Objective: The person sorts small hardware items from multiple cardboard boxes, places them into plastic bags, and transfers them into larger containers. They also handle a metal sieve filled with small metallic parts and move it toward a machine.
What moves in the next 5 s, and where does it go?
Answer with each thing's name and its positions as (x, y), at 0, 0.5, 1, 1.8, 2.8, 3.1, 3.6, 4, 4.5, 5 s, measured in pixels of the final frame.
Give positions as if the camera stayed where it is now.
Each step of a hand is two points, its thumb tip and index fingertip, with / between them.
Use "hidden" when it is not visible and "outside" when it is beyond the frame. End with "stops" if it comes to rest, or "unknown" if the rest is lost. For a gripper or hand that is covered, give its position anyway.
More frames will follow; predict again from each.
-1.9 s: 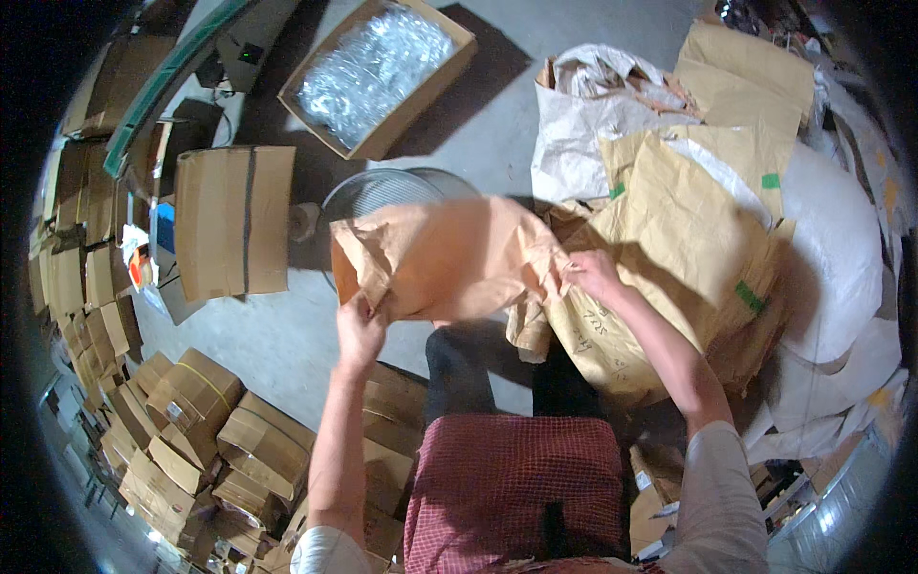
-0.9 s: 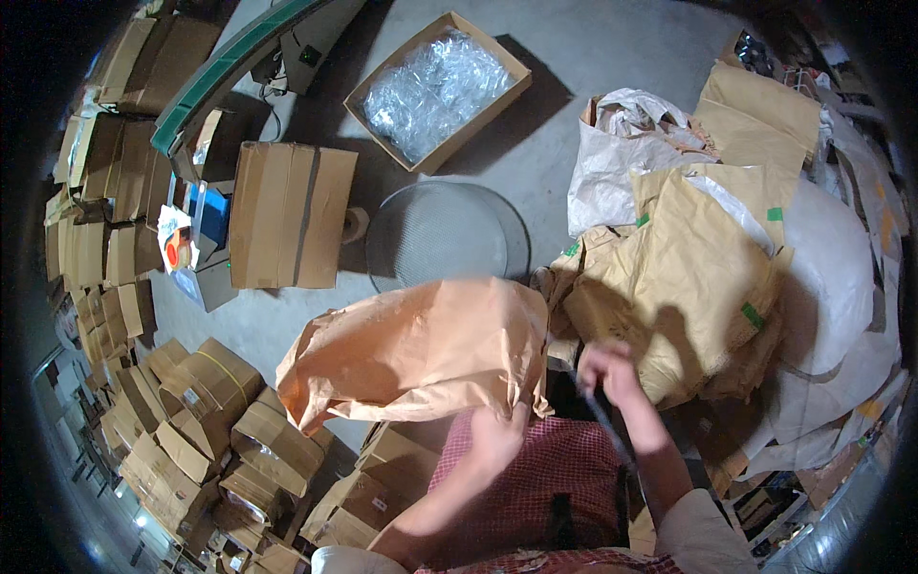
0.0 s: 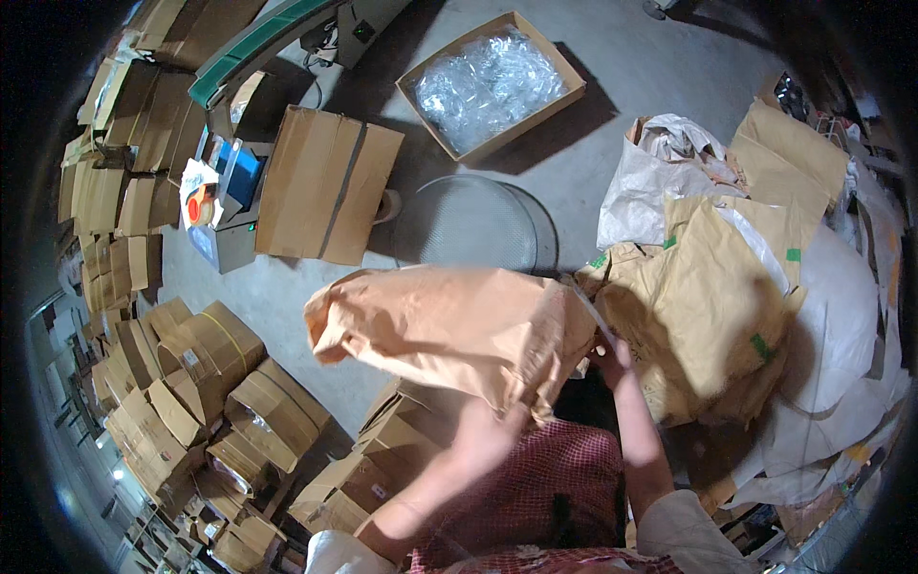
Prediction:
peach paper sack: (453, 334) (511, 285) (487, 289) (502, 291) (497, 221) (551, 231) (565, 340) (529, 321) (588, 259) (556, 254)
heap of small silver screws: hidden hidden (459, 207) (456, 216) (475, 226) stops
left hand: (511, 407)/(518, 396) (397, 322)/(417, 321) (355, 346)/(357, 341) (385, 374)/(384, 381) (492, 292)/(517, 254) (582, 392)/(603, 380) (563, 394)/(586, 358) (560, 254)/(549, 236) (612, 191)/(602, 172) (538, 150)/(533, 132)
right hand: (602, 329)/(594, 323) (615, 313)/(610, 309) (560, 320)/(557, 322) (534, 341)/(542, 341) (532, 448)/(534, 445) (662, 339)/(699, 290) (651, 354)/(660, 323) (695, 333)/(699, 308) (801, 304)/(817, 266) (853, 321)/(851, 272)

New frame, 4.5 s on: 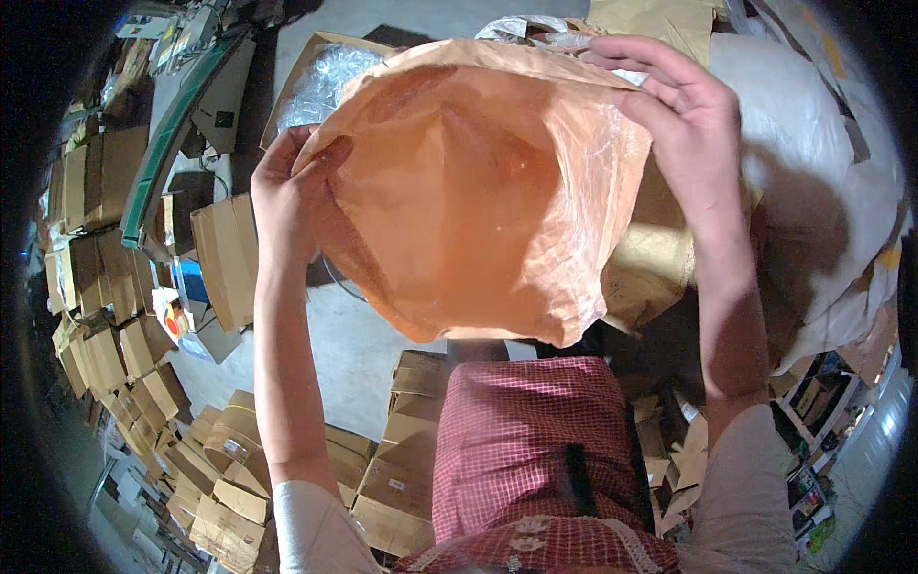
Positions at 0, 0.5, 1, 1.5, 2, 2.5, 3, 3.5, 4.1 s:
peach paper sack: (473, 194) (429, 207) (487, 224) (633, 95) stops
round wire mesh sieve: (341, 277) (341, 277) (341, 277) (341, 277) (341, 277) (341, 277) (305, 259) (307, 230) (297, 310)
heap of small silver screws: (383, 220) (383, 220) (383, 220) (383, 220) (383, 220) (383, 220) (403, 222) (414, 212) (363, 292)
left hand: (339, 145)/(331, 136) (276, 161)/(275, 149) (303, 196)/(298, 178) (324, 327)/(307, 309) (414, 385)/(408, 368) (382, 319)/(372, 321) (372, 313)/(373, 307) (402, 286)/(397, 281) (306, 414)/(283, 389)
right hand: (621, 88)/(594, 31) (517, 11)/outside (602, 71)/(576, 40) (826, 130)/(820, 122) (618, 180)/(611, 168) (465, 192)/(472, 170) (434, 168)/(446, 172) (500, 57)/(527, 56) (557, 197)/(562, 178)

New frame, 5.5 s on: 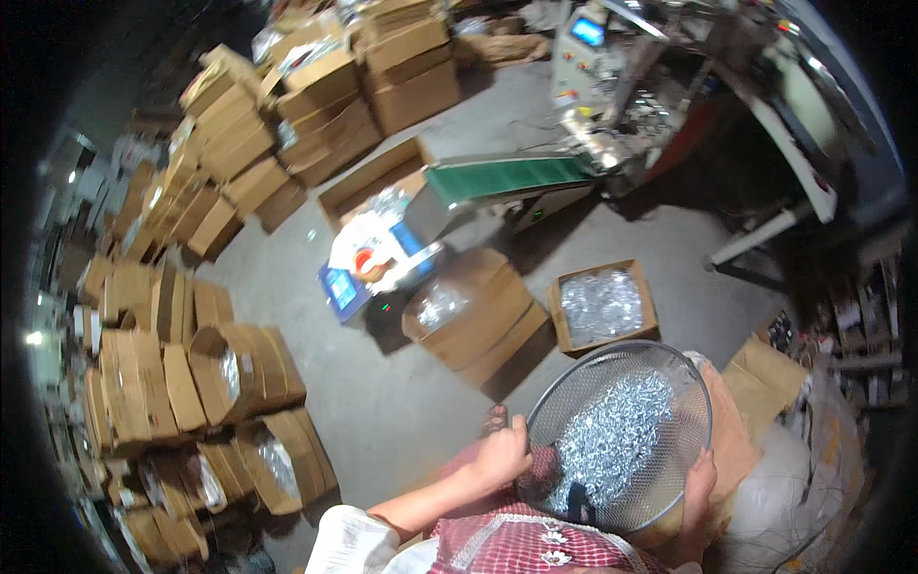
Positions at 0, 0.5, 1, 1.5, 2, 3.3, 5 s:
round wire mesh sieve: (614, 438) (700, 427) (680, 354) (673, 330) (701, 362) (789, 353) (856, 120)
heap of small silver screws: (612, 438) (702, 421) (675, 353) (663, 324) (699, 342) (787, 351) (853, 125)
left hand: (520, 451)/(513, 431) (633, 418)/(632, 399) (591, 352)/(581, 331) (580, 338)/(566, 325) (621, 323)/(618, 299) (792, 288)/(790, 276) unknown
right hand: (701, 452)/(701, 455) (742, 462)/(743, 467) (749, 397)/(755, 400) (755, 373)/(765, 370) (745, 441)/(756, 434) (771, 435)/(762, 441) (868, 136)/(866, 130)

